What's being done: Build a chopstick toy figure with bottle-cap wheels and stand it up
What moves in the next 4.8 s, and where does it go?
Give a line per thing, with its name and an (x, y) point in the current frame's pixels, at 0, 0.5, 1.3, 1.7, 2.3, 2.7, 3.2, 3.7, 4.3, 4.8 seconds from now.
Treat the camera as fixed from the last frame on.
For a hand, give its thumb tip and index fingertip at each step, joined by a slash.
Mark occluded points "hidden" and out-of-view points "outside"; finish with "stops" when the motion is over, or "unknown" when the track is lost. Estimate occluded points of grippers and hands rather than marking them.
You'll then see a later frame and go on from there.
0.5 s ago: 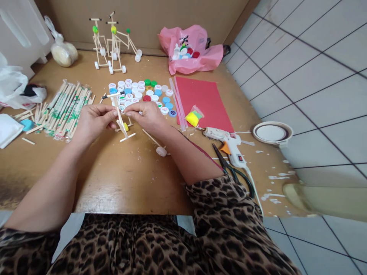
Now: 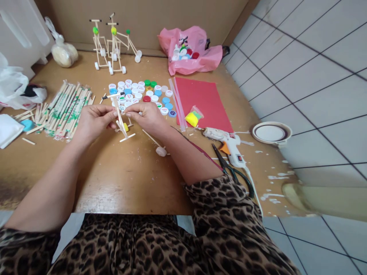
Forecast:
chopstick tricycle frame with yellow seat: (121, 121) (121, 121) (121, 121) (121, 121) (121, 120) (122, 120) (116, 132) (120, 131) stops
left hand: (121, 113)/(122, 112) (120, 113)/(121, 113) (126, 111)/(123, 115) (125, 111)/(120, 112) (121, 118)/(118, 111) (123, 118)/(122, 120) (115, 134)/(111, 137) (117, 130)/(116, 126) (108, 130)/(108, 133) (110, 132)/(110, 136)
right hand: (127, 113)/(119, 116) (126, 113)/(119, 117) (111, 97)/(109, 99) (113, 97)/(110, 102) (114, 96)/(112, 101) (115, 97)/(113, 100) (119, 113)/(117, 112) (125, 120)/(126, 122) (128, 117)/(123, 116) (127, 119)/(121, 119)

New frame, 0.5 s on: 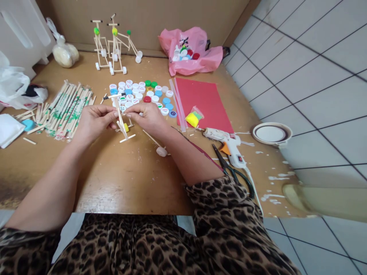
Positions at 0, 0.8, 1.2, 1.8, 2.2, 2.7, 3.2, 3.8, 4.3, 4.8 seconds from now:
chopstick tricycle frame with yellow seat: (122, 121) (122, 121) (122, 121) (122, 120) (122, 120) (117, 132) (120, 131) (120, 131) (120, 131) (118, 129)
left hand: (121, 113)/(122, 113) (127, 111)/(123, 115) (125, 111)/(121, 112) (122, 118)/(119, 111) (123, 119)/(123, 120) (116, 134)/(112, 137) (118, 130)/(117, 126) (108, 130)/(108, 133) (110, 132)/(111, 136) (107, 130)/(110, 130)
right hand: (126, 113)/(120, 117) (112, 97)/(109, 99) (114, 98)/(111, 102) (115, 97)/(112, 101) (116, 97)/(114, 100) (119, 113)/(117, 112) (126, 120)/(127, 122) (128, 117)/(124, 117) (127, 119)/(122, 119) (129, 122)/(124, 119)

